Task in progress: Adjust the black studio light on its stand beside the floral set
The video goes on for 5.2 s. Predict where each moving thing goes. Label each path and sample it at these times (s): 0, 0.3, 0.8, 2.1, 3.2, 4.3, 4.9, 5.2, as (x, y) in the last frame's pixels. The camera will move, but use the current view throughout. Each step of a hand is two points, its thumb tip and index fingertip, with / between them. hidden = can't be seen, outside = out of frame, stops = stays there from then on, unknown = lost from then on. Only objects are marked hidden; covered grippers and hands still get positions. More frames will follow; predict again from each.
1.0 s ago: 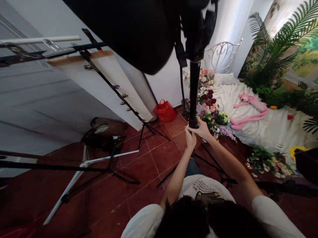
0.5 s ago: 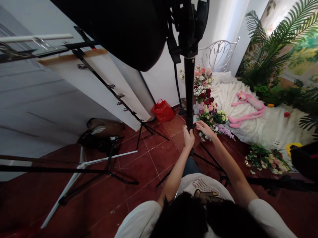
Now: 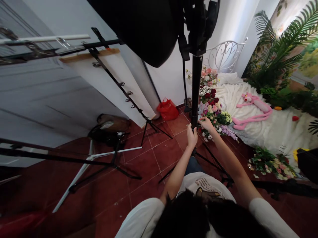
black studio light with large shade on stand: (197, 66) (197, 65) (197, 112) stops
black LED light with red stripe on stand: (309, 165) (309, 165) (309, 165) outside outside outside outside outside
left hand: (195, 128)/(193, 123) (196, 141)/(193, 138) (248, 159)/(249, 159) (280, 192)/(277, 191) (278, 189)/(281, 186) (272, 185)/(275, 180) (196, 143)/(196, 144) (190, 133)/(188, 128)
right hand: (197, 119)/(200, 121) (213, 138)/(214, 140) (254, 183)/(251, 182) (284, 193)/(294, 196) outside (257, 189)/(262, 192) (237, 164)/(238, 164) (218, 141)/(218, 144)

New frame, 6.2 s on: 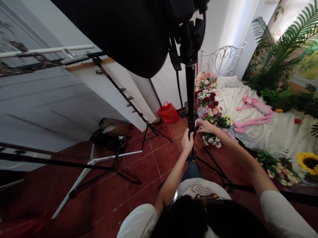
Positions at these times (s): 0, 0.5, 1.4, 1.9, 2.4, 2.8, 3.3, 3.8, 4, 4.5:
black studio light with large shade on stand: (190, 76) (191, 59) (191, 46) (192, 47) (193, 121) stops
left hand: (192, 133)/(191, 129) (191, 133)/(190, 128) (192, 132)/(191, 129) (192, 134)/(190, 129) (213, 152)/(211, 148) (274, 184)/(277, 182) (285, 196)/(285, 196) (283, 196)/(286, 195) (284, 196)/(286, 195) (280, 198)/(284, 191)
right hand: (197, 132)/(196, 128) (187, 125)/(189, 125) (196, 126)/(198, 127) (198, 125)/(201, 125) (231, 160)/(232, 160) (269, 201)/(263, 196) (281, 208)/(273, 203) (282, 206)/(286, 211) outside (293, 192)/(313, 194)

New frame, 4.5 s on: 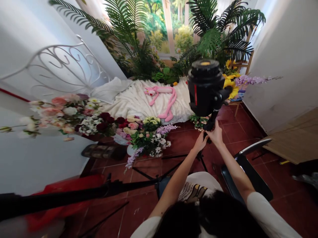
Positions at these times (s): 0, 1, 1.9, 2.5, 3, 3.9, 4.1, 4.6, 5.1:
black studio light with large shade on stand: (50, 200) (50, 200) (50, 200) (50, 200) hidden hidden hidden outside outside
black LED light with red stripe on stand: (206, 89) (204, 96) (203, 96) (209, 102) stops
left hand: (208, 136)/(207, 130) (207, 135)/(207, 137) (206, 138)/(206, 135) (119, 194)/(126, 192) (98, 195)/(103, 187) (100, 194)/(103, 186) (102, 194)/(95, 191) (105, 192)/(102, 187) (106, 192)/(104, 187)
right hand: (205, 129)/(210, 121) (212, 141)/(213, 141) (211, 141)/(214, 145) (147, 157)/(154, 155) (93, 182)/(105, 173) outside outside (91, 193)/(80, 185) (101, 179)/(107, 175)

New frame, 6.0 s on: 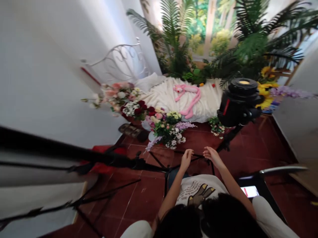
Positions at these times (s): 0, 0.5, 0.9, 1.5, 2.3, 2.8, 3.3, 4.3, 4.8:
black LED light with red stripe on stand: (238, 104) (232, 105) (232, 105) (232, 103) (254, 53) (255, 54) (255, 55) (258, 54) (262, 54)
left hand: (191, 151)/(193, 151) (227, 140)/(229, 141) (227, 141)/(228, 142) (226, 140)/(228, 139) stops
right hand: (206, 147)/(205, 149) (230, 150)/(226, 151) (228, 149)/(230, 152) (230, 138)/(231, 135) (243, 133)/(246, 127) (233, 149)/(227, 154) (229, 150)/(232, 154) (232, 149)/(229, 154) (228, 149)/(222, 154)

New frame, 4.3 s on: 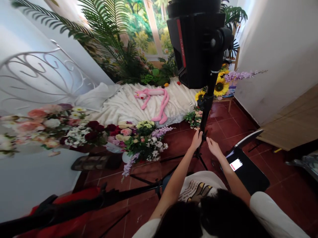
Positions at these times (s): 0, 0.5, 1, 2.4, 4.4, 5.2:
black studio light with large shade on stand: (55, 213) (55, 213) (55, 213) outside (63, 211) (63, 211)
black LED light with red stripe on stand: (198, 45) (199, 45) (202, 67) hidden hidden (195, 45)
right hand: (207, 138)/(206, 143) (204, 139)/(200, 146) (157, 159)/(160, 159) (82, 217)/(73, 206) (167, 154)/(169, 154) (204, 140)/(206, 141)

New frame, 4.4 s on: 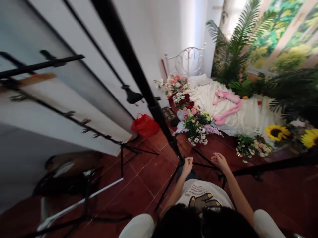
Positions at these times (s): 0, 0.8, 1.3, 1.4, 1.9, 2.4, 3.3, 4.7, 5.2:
black studio light with large shade on stand: (129, 58) (129, 58) (129, 58) (129, 58) (129, 58) (129, 58) (129, 58) (137, 59) (140, 53)
black LED light with red stripe on stand: hidden outside outside outside outside (309, 138) outside (281, 142) (281, 142)
left hand: (193, 156)/(192, 159) (264, 169)/(265, 168) (264, 169)/(264, 167) (265, 169)/(263, 167) (265, 169)/(264, 168) (261, 174)/(263, 169) (259, 165)/(259, 169) (171, 139)/(173, 136) (171, 139)/(172, 136)
right hand: (213, 153)/(214, 154) (260, 180)/(258, 182) (260, 182)/(259, 178) (260, 182)/(262, 178) (301, 154)/outside (266, 169)/(276, 163) (258, 179)/(262, 184) (173, 133)/(179, 134) (178, 137)/(176, 133)

